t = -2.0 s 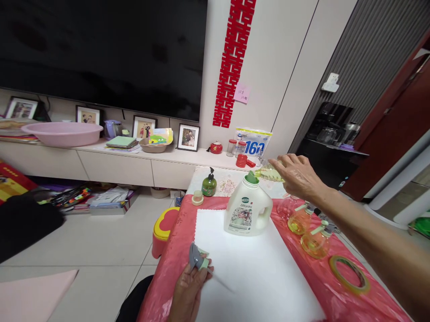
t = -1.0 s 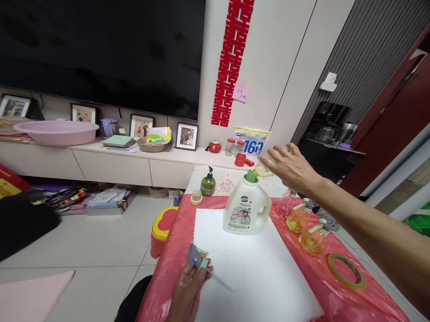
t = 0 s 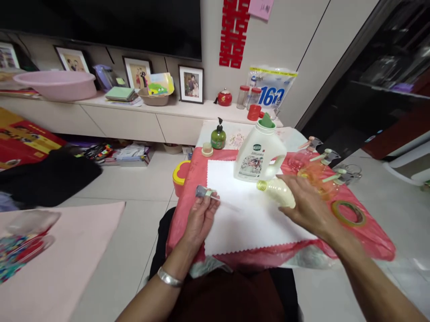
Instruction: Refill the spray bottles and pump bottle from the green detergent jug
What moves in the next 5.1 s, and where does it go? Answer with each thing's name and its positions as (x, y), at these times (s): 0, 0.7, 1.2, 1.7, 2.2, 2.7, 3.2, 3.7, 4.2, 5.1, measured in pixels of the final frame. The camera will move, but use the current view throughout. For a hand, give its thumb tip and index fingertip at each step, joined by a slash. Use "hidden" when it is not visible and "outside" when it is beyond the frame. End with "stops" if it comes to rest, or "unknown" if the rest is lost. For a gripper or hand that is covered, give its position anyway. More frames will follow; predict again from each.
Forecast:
ribbed yellow spray bottle: (279, 191) (252, 220) (245, 224) (243, 226) (241, 229) (240, 231) (240, 232) (240, 232) (240, 234) (240, 239)
gray and green spray head: (204, 192) (214, 196) (221, 200) (223, 201) (223, 201) (223, 200) (225, 199) (229, 207) (224, 208) (222, 206)
left hand: (211, 196)/(210, 193) (226, 206)/(221, 195) (234, 215)/(230, 203) (234, 216)/(232, 204) (234, 215)/(228, 203) (235, 215)/(228, 203) (237, 217)/(230, 203) (238, 219)/(231, 204) (237, 219)/(235, 207) (233, 221)/(228, 210)
right hand: (283, 201)/(278, 177) (258, 232)/(253, 205) (247, 239)/(246, 208) (244, 241)/(245, 208) (240, 244)/(244, 210) (238, 246)/(242, 211) (237, 246)/(242, 210) (237, 248)/(242, 211) (234, 249)/(241, 212) (231, 255)/(235, 213)

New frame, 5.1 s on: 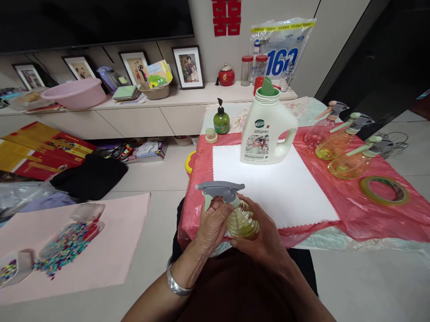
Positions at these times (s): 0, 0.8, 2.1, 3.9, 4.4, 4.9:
ribbed yellow spray bottle: (243, 222) (247, 215) (245, 218) (235, 122) stops
gray and green spray head: (221, 191) (231, 183) (226, 188) (235, 97) (242, 97) (242, 98)
left hand: (232, 204)/(229, 194) (236, 202)/(230, 191) (244, 207)/(236, 196) (235, 112)/(234, 107) (240, 112)/(237, 110) (232, 134)/(229, 130)
right hand: (236, 238)/(239, 197) (239, 223)/(250, 192) (240, 229)/(244, 196) unknown

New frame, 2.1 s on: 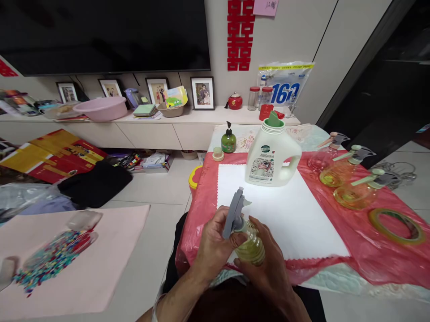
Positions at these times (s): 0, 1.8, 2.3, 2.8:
ribbed yellow spray bottle: (250, 244) (242, 144) stops
gray and green spray head: (235, 213) (243, 124) (250, 123) (249, 124)
left hand: (250, 233)/(242, 220) (242, 135)/(241, 131) (247, 135)/(244, 133) (238, 155)/(235, 151)

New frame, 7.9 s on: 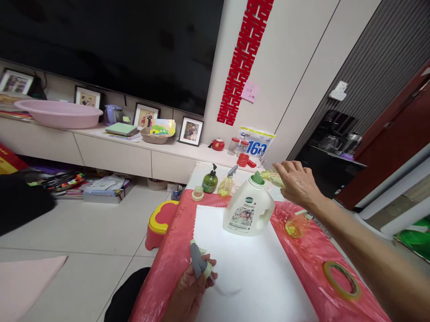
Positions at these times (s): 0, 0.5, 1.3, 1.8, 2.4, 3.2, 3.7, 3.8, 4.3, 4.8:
smooth yellow spray bottle: (277, 179) (278, 177) (277, 170) (278, 166) (282, 183) (257, 285) (239, 298) (238, 300) (238, 303) (236, 305)
gray spray head with green nozzle: (199, 259) (199, 260) (198, 260) (198, 260) (198, 259) (192, 250) (212, 268) (213, 268) (215, 266) (217, 268)
left hand: (205, 271)/(206, 257) (205, 270)/(206, 257) (205, 271)/(206, 257) (206, 271)/(207, 258) (206, 269)/(206, 257) (203, 259)/(200, 246) (227, 285)/(222, 265) (228, 285)/(222, 265) (229, 285)/(225, 265) (231, 288)/(227, 269)
right hand: (288, 183)/(274, 167) (291, 179)/(275, 165) (291, 172)/(273, 160) (285, 168)/(270, 162) (285, 194)/(282, 171) (268, 304)/(253, 262) outside/(239, 267) outside/(239, 269) outside/(238, 271) outside/(236, 271)

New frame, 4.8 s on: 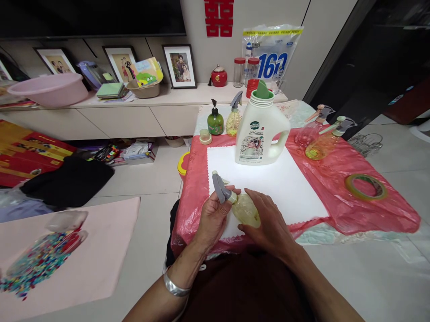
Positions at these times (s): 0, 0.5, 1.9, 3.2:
smooth yellow spray bottle: (246, 211) (243, 213) (243, 215) (242, 232)
gray spray head with green nozzle: (222, 189) (221, 188) (230, 184) (241, 203)
left hand: (234, 201)/(233, 189) (235, 201)/(230, 190) (235, 200)/(232, 189) (245, 217)/(239, 203)
right hand: (244, 224)/(244, 190) (239, 227)/(242, 192) (238, 229)/(241, 192) (248, 249)/(231, 212)

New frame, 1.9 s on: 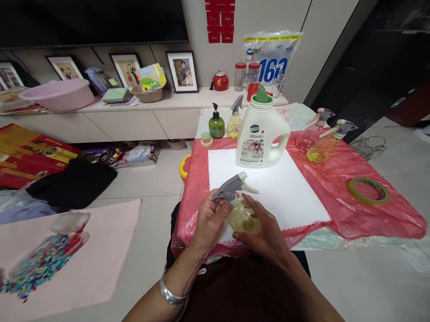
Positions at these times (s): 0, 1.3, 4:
smooth yellow spray bottle: (244, 218) (243, 235) (220, 140)
gray spray head with green nozzle: (230, 187) (241, 206) (223, 118)
textured yellow spray bottle: (321, 150) (321, 150) (330, 148)
gray spray head with pale trigger: (344, 127) (344, 127) (357, 121)
left hand: (235, 204)/(232, 193) (245, 220)/(239, 206) (226, 201)/(228, 191)
right hand: (238, 233)/(241, 195) (248, 253)/(231, 215) (323, 144)/(328, 143)

